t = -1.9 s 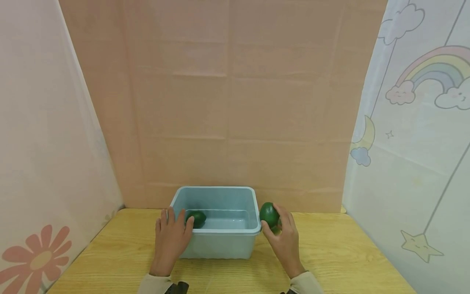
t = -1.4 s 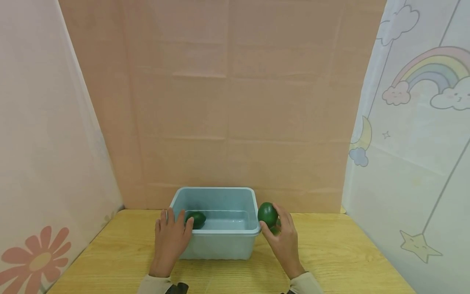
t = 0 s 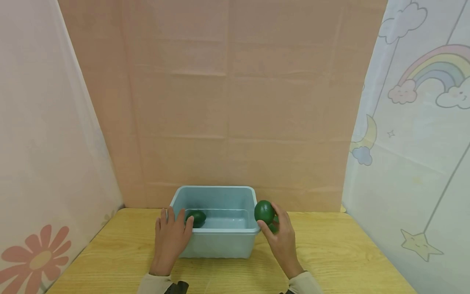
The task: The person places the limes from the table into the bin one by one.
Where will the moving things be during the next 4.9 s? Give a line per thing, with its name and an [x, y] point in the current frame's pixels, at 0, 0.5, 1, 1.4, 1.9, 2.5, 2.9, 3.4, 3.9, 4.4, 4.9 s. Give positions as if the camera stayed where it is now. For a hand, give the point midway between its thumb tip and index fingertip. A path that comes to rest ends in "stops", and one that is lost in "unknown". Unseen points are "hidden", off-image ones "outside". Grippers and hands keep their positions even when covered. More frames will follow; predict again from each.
green lime: [264, 212] [263, 211] [261, 212] [259, 212] [239, 228] hidden hidden hidden hidden hidden hidden

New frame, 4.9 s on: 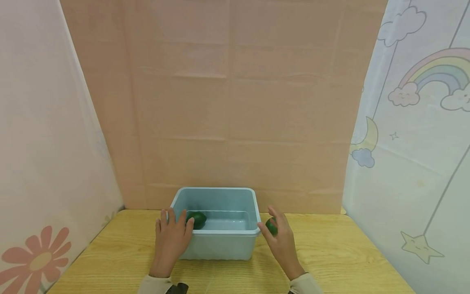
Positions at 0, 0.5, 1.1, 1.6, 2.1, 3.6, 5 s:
right hand: [268, 218] [268, 218] [270, 218] [271, 218] [273, 218] [276, 219] [279, 220]

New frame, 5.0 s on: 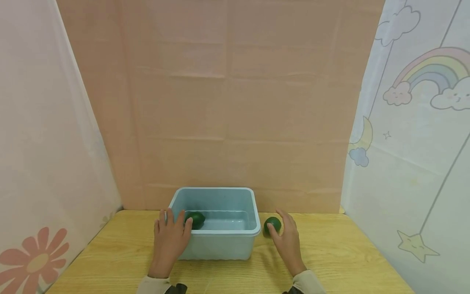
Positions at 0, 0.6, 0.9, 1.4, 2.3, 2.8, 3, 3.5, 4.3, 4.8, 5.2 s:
right hand: [276, 220] [276, 222] [277, 224] [276, 224] [273, 224] [272, 226] [272, 227] [270, 230] [277, 230] stops

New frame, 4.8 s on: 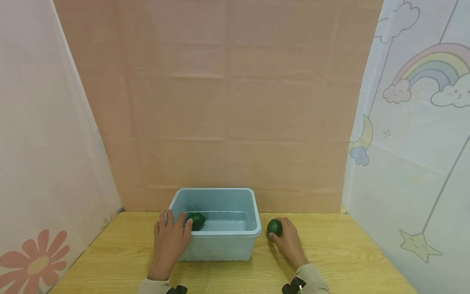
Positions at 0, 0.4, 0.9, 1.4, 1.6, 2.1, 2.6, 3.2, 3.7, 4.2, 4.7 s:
green lime: [275, 228] [275, 228] [275, 227] [275, 229] [275, 229] [276, 229] [277, 228] [278, 221] stops
right hand: [277, 229] [277, 229] [277, 230] [279, 230] [279, 231] [279, 230] [280, 227] [279, 220] [280, 218] stops

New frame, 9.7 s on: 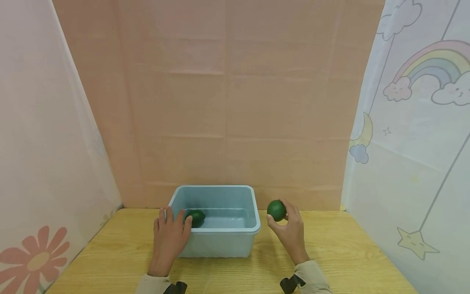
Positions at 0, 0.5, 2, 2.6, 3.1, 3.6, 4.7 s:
green lime: [276, 211] [275, 209] [273, 209] [271, 210] [267, 212] [265, 212] [257, 211]
right hand: [277, 210] [277, 209] [274, 210] [272, 211] [268, 212] [267, 213] [258, 213]

